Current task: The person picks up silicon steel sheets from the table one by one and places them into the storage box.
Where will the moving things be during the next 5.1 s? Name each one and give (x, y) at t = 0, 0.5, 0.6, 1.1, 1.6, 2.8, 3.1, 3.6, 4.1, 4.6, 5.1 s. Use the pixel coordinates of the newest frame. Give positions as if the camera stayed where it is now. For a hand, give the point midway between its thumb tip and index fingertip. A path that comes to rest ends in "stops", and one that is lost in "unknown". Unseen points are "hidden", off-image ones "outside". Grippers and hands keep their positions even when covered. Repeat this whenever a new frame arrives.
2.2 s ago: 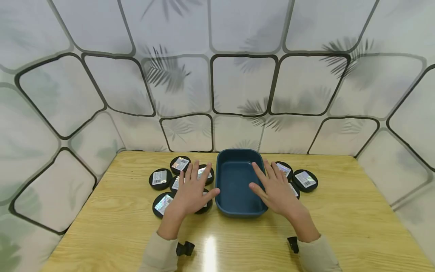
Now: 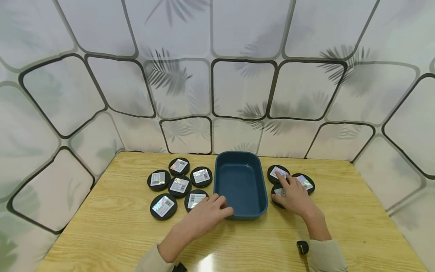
black round disc with barcode label: (282, 196) (282, 196) (282, 196) (282, 194) (282, 193) (278, 195) (278, 194) (278, 193) (277, 188) (279, 185) (278, 184)
right hand: (273, 183) (275, 188) (275, 189) (278, 192) (278, 190) (275, 193) (275, 192) (275, 187) (276, 184) (277, 181) (276, 180)

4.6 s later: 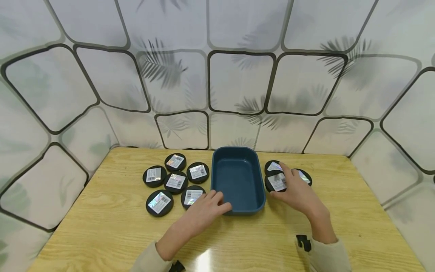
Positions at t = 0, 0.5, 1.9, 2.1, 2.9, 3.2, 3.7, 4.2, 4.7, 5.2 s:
black round disc with barcode label: (277, 182) (276, 181) (260, 183) (257, 182) (248, 183) (244, 185) (242, 188) (238, 191) (236, 195) (235, 196)
right hand: (275, 177) (273, 176) (257, 180) (254, 180) (245, 181) (242, 184) (239, 186) (235, 189) (232, 191) (232, 193)

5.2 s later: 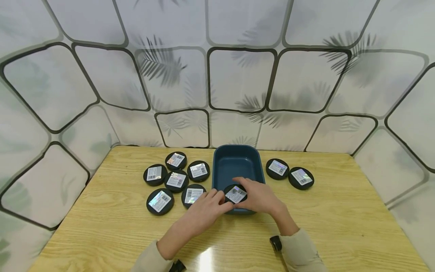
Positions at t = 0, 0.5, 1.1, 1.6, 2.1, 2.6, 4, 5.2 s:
right hand: (233, 193) (233, 194) (233, 194) (233, 189) (233, 190) (233, 191) (234, 187) (276, 165)

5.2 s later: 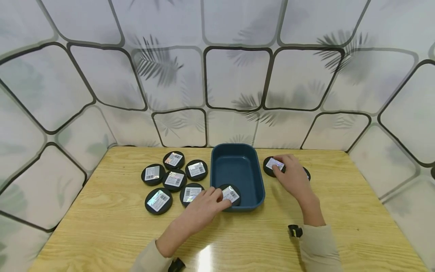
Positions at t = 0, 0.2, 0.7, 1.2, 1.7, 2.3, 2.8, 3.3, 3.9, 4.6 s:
right hand: (273, 162) (283, 163) (290, 165) (294, 167) (298, 170) (298, 171) (297, 173) (297, 174) (294, 173) (295, 177)

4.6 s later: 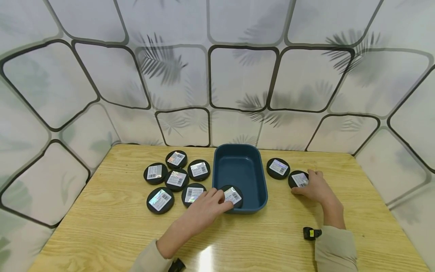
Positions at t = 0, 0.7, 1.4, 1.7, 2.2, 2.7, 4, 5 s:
right hand: (300, 180) (302, 180) (301, 178) (301, 177) (300, 177) (297, 176) (295, 176) (292, 175)

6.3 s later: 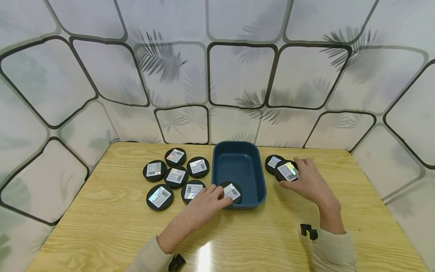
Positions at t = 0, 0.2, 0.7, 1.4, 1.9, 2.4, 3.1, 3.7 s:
black round disc with barcode label: (287, 172) (285, 172) (280, 172) (269, 175) (258, 178) (248, 180) (238, 184) (235, 187)
right hand: (286, 170) (284, 170) (280, 170) (269, 173) (258, 177) (249, 180) (238, 183) (234, 185)

